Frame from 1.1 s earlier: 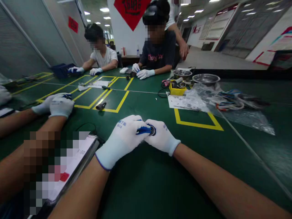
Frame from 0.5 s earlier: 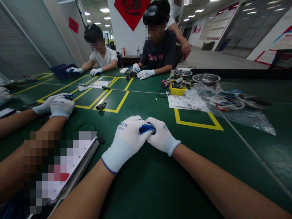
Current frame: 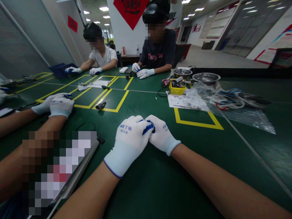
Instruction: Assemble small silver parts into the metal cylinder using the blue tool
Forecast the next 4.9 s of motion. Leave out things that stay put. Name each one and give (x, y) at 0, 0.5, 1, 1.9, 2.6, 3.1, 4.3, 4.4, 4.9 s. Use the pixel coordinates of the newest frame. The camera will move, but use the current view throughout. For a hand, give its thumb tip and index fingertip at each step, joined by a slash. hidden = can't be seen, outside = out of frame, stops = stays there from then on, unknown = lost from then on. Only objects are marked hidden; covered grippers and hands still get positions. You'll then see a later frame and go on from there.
dark metal cylinder with silver rim: (152, 128) (152, 129) (154, 126) (157, 119) (156, 117) (155, 119) (154, 120) (154, 120) (152, 121)
left hand: (150, 127)/(147, 130) (148, 127)/(147, 130) (152, 130)/(152, 129) (134, 124)/(133, 122) (135, 130)/(128, 130) (128, 126)/(125, 125) (132, 121)/(133, 120) (131, 122)/(130, 120) (133, 115)/(133, 115)
right hand: (145, 128)/(145, 129) (144, 130)/(144, 130) (146, 126)/(146, 127) (146, 118)/(151, 119) (147, 117)/(149, 116) (146, 119)/(148, 119) (145, 121)/(146, 120) (145, 121)/(146, 120) (143, 122)/(144, 121)

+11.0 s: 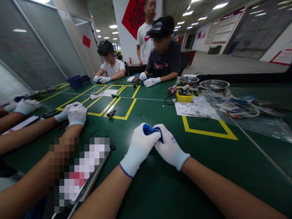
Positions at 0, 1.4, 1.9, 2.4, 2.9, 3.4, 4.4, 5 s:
dark metal cylinder with silver rim: (158, 133) (158, 138) (158, 139) (160, 135) (162, 133) (163, 133) (162, 133) (160, 136)
left hand: (157, 135)/(152, 135) (155, 139)/(155, 140) (151, 142)/(154, 142) (150, 127)/(151, 129) (152, 129)/(154, 128) (155, 131)/(157, 125) (158, 136)/(156, 139) (157, 137)/(155, 144)
right hand: (153, 137)/(151, 134) (150, 142)/(150, 141) (149, 144)/(150, 142) (152, 131)/(150, 134) (154, 127)/(154, 131) (156, 126)/(157, 131) (169, 124)/(153, 133) (160, 130)/(150, 137)

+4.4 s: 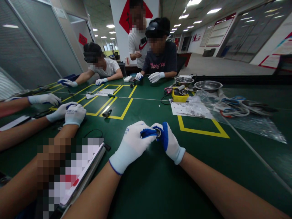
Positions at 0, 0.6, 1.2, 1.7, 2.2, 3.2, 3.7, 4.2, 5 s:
dark metal cylinder with silver rim: (107, 113) (107, 113) (107, 113) (107, 113) (107, 113) (107, 113) (107, 113) (107, 113) (113, 114)
left hand: (154, 135)/(151, 138) (153, 137)/(150, 143) (152, 135)/(151, 139) (151, 129)/(150, 127) (157, 138)/(157, 129) unknown
right hand: (165, 123)/(149, 133) (155, 129)/(146, 137) (152, 127)/(151, 138) (157, 127)/(147, 127) (162, 126)/(153, 118) (166, 135)/(162, 127) unknown

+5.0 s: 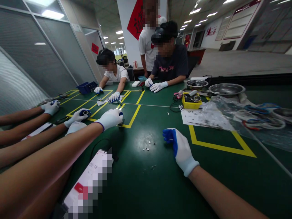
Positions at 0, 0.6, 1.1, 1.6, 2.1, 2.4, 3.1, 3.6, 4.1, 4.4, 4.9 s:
dark metal cylinder with silver rim: (121, 122) (133, 122) (166, 133) (170, 136) (170, 138) (168, 140) (168, 143) (167, 143) (166, 142) stops
left hand: (123, 118)/(122, 120) (134, 124)/(133, 121) (167, 131)/(165, 118) (154, 145)/(154, 142) (155, 135)/(159, 131) (159, 137)/(161, 129) (165, 144)/(163, 145) (165, 144)/(164, 148) (163, 142)/(162, 144) (147, 130)/(149, 125) (150, 141)/(149, 140)
right hand: (173, 130)/(164, 134) (170, 128)/(161, 133) (160, 137)/(161, 128) (165, 138)/(165, 136) (164, 139)/(164, 139) (163, 141)/(163, 141) (160, 145)/(161, 145) (159, 146)/(160, 145) (160, 144)/(160, 143) (162, 142)/(163, 139) (162, 143)/(162, 141)

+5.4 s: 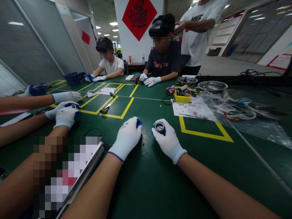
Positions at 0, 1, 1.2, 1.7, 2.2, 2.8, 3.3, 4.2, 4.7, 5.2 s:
dark metal cylinder with silver rim: (159, 127) (158, 130) (158, 130) (157, 131) (158, 130) (158, 130) (158, 130) (158, 131) (157, 134) (158, 133)
left hand: (140, 126)/(140, 125) (148, 132)/(149, 131) (151, 131)/(150, 128) (150, 127)/(149, 123) (151, 128)/(150, 121) (149, 125)/(151, 122) (150, 125)/(150, 120) (156, 133)/(155, 133) stops
right hand: (153, 129)/(154, 128) (151, 132)/(153, 133) (150, 132)/(152, 133) (149, 131)/(150, 131) (150, 130)/(151, 129) (150, 130)/(148, 125) (150, 131)/(148, 125) (149, 133)/(146, 125) (149, 136)/(145, 131) (149, 136)/(145, 130)

